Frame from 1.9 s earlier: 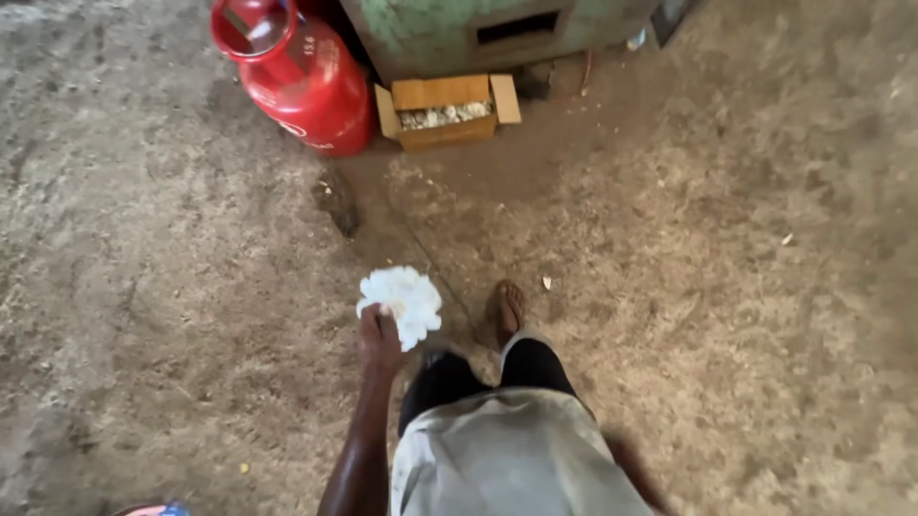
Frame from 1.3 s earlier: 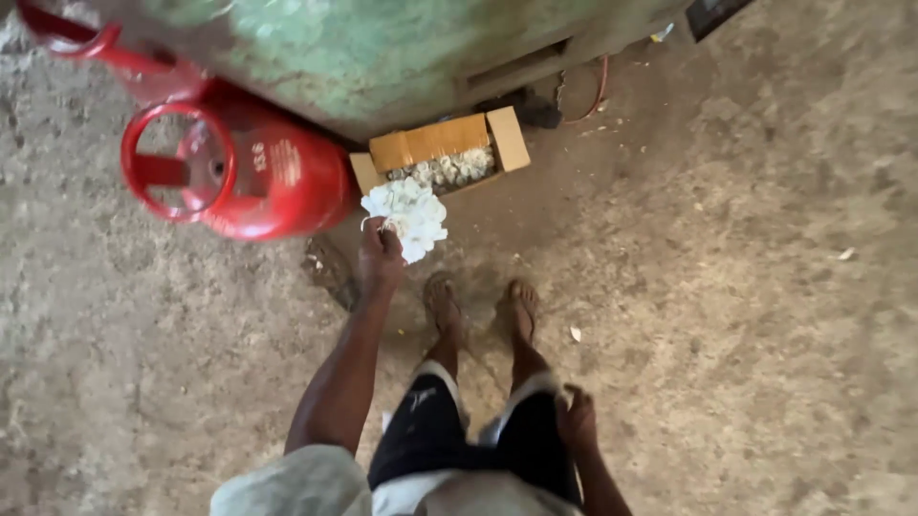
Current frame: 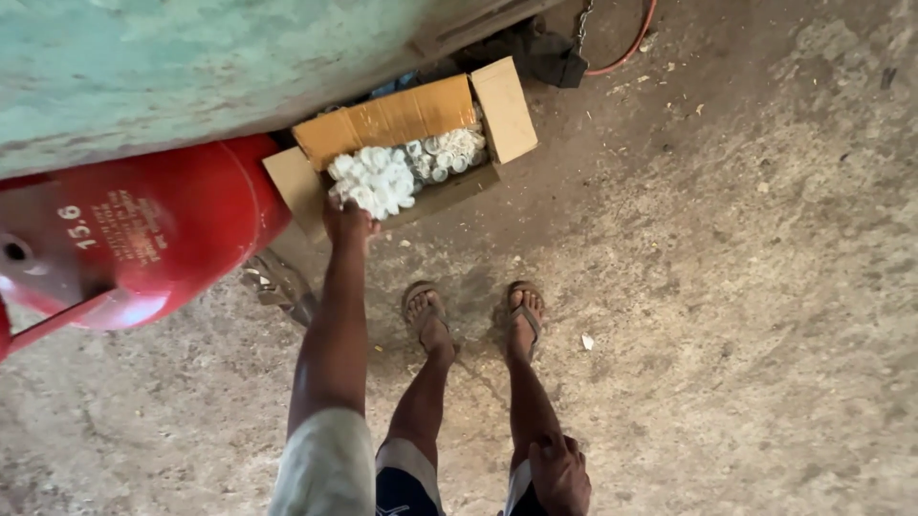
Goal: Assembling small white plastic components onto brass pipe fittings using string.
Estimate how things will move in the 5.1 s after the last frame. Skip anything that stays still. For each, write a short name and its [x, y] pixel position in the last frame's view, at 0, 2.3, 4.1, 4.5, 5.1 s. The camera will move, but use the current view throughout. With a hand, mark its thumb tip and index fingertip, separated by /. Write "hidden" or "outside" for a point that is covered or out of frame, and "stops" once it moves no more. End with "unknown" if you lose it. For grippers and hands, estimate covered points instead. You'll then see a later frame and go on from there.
left hand: [352, 199]/[348, 191] outside outside outside outside
right hand: [531, 446]/[546, 430] outside outside outside outside

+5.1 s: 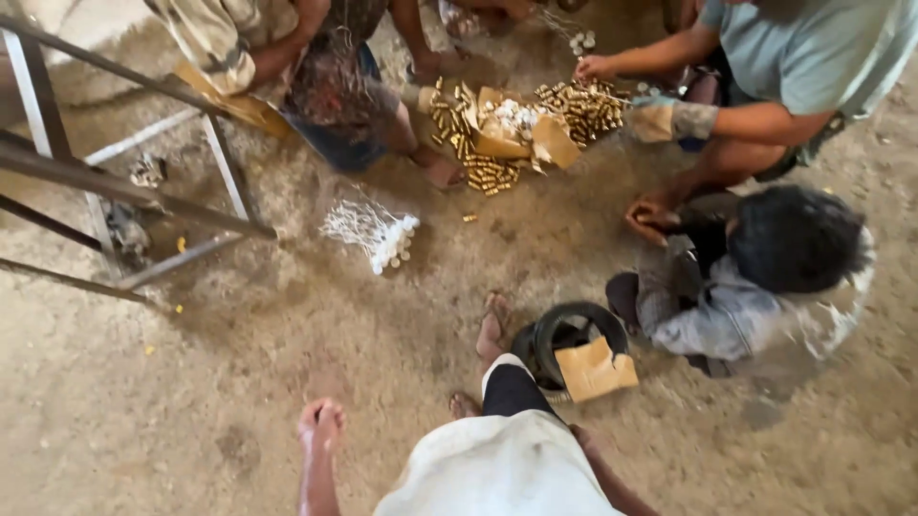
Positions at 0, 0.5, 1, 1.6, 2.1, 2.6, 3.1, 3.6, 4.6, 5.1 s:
left hand: [336, 406]/[338, 407] [393, 328]/[392, 335] [467, 202]/[462, 209] [502, 136]/[506, 133] [500, 148]/[502, 130] [500, 133]/[498, 136] [500, 133]/[502, 137] [516, 125]/[517, 126] [494, 81]/[486, 71] [537, 162]/[538, 151]
right hand: [564, 426]/[560, 424] [557, 282]/[554, 281] [527, 253]/[528, 250] [495, 241]/[489, 235] [501, 196]/[496, 190] [503, 220]/[498, 214] [497, 224]/[494, 218] [498, 220]/[496, 215] [516, 200]/[512, 197] [539, 182]/[554, 164]

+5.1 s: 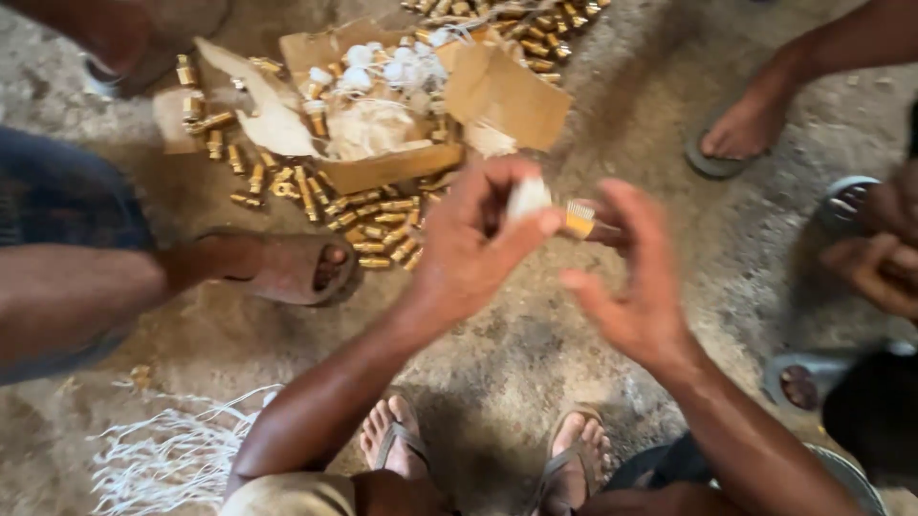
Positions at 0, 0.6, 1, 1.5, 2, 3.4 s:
brass pipe fitting: [577, 221] [607, 257] [597, 270] hidden hidden hidden
white plastic cap with string: [528, 201] [599, 242] [588, 254] [561, 273] [566, 263] [544, 281]
left hand: [544, 220]/[525, 176] [569, 319]/[569, 352] [556, 265]/[556, 258] [546, 285]/[526, 296] [547, 283]/[531, 298] [540, 319]/[527, 327]
right hand: [567, 271]/[600, 195] [578, 261]/[574, 221] [564, 266]/[574, 242] [557, 271]/[560, 249] [571, 259]/[565, 223] [557, 273]/[547, 258]

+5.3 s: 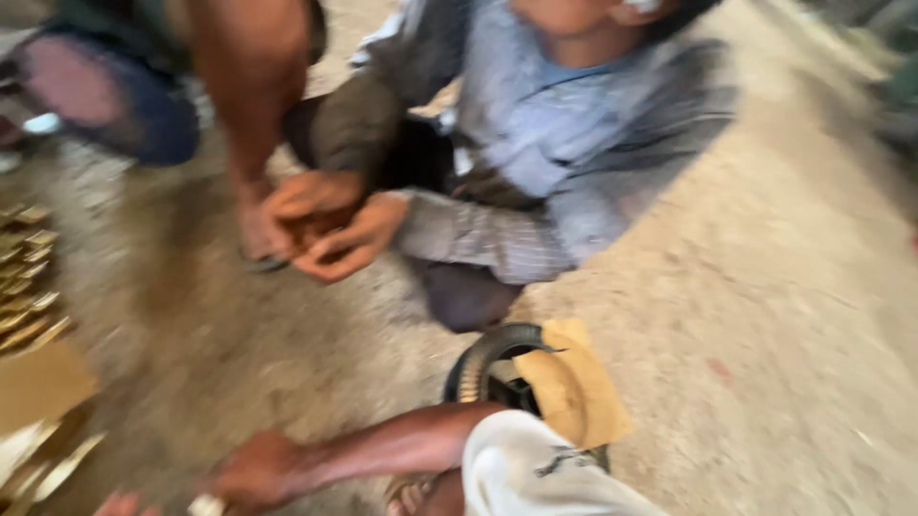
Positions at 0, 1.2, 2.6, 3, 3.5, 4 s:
brass pipe fitting: hidden hidden hidden [216, 488] [209, 492] [255, 432]
white plastic cap with string: [207, 506] [225, 476] [234, 457] [224, 487] outside hidden
right hand: [231, 493]/[226, 487] [219, 499]/[212, 487] [239, 453]/[232, 446] outside [206, 507]/[209, 493] [240, 463]/[258, 455]

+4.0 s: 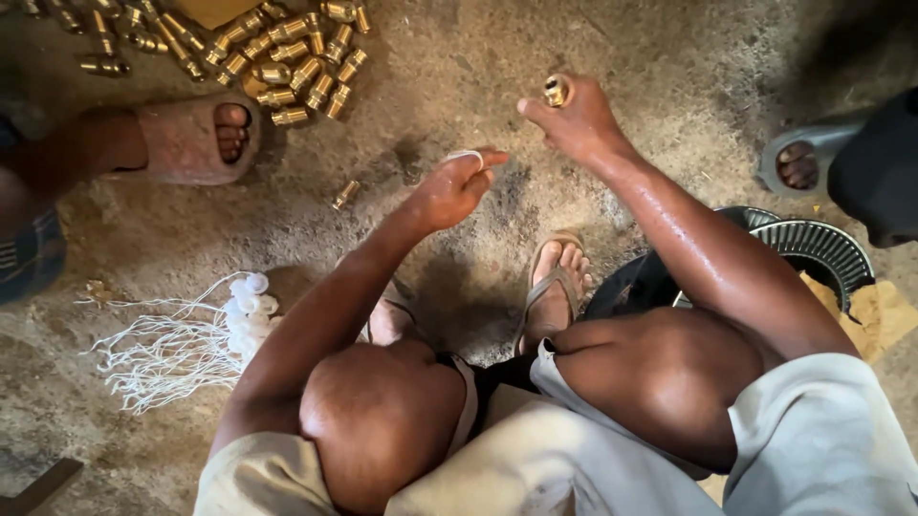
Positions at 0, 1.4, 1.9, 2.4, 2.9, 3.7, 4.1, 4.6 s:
brass pipe fitting: [555, 92] [555, 99] outside hidden hidden hidden hidden hidden
left hand: [491, 172]/[501, 156] [459, 273]/[454, 258] [444, 205]/[443, 185] outside outside outside outside [368, 26]/outside
right hand: [523, 107]/[539, 115] [540, 97]/[541, 102] outside [553, 34]/[547, 1] [513, 40]/outside [494, 46]/outside [497, 42]/outside [385, 23]/outside

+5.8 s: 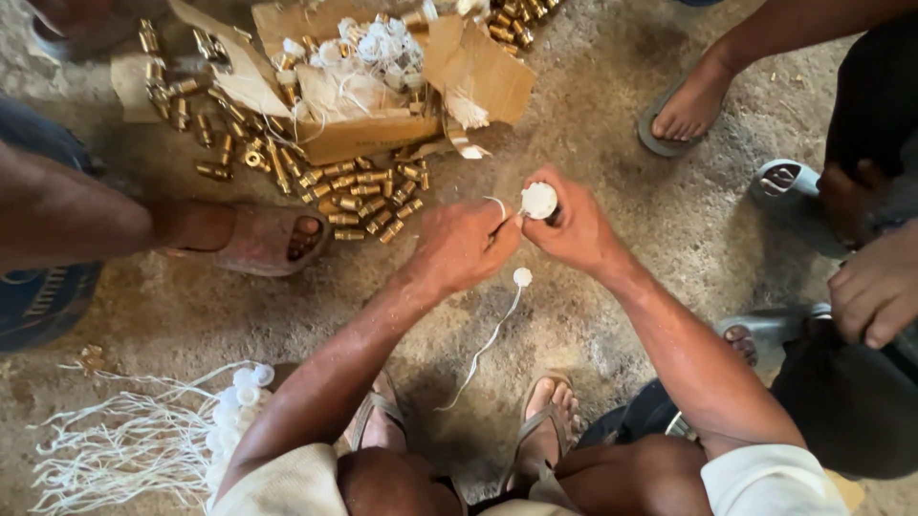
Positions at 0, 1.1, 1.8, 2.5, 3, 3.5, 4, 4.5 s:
brass pipe fitting: [552, 214] [547, 233] [522, 242] hidden hidden hidden [523, 237] [550, 229]
white plastic cap with string: [538, 199] [531, 225] [511, 236] [514, 225] [514, 225] [515, 225] [515, 224] [541, 218]
left hand: [514, 214]/[494, 230] [507, 232]/[487, 244] [496, 244]/[482, 254] [510, 259]/[504, 268] [512, 244]/[496, 227] [500, 231]/[491, 236] [485, 250]/[474, 268] [447, 214]/[477, 221]
right hand: [523, 212]/[530, 194] [518, 229]/[529, 221] [515, 231]/[520, 228] [518, 212]/[524, 219] [485, 286]/[492, 289] [503, 270]/[497, 274] [505, 247]/[516, 227] [522, 229]/[533, 219]

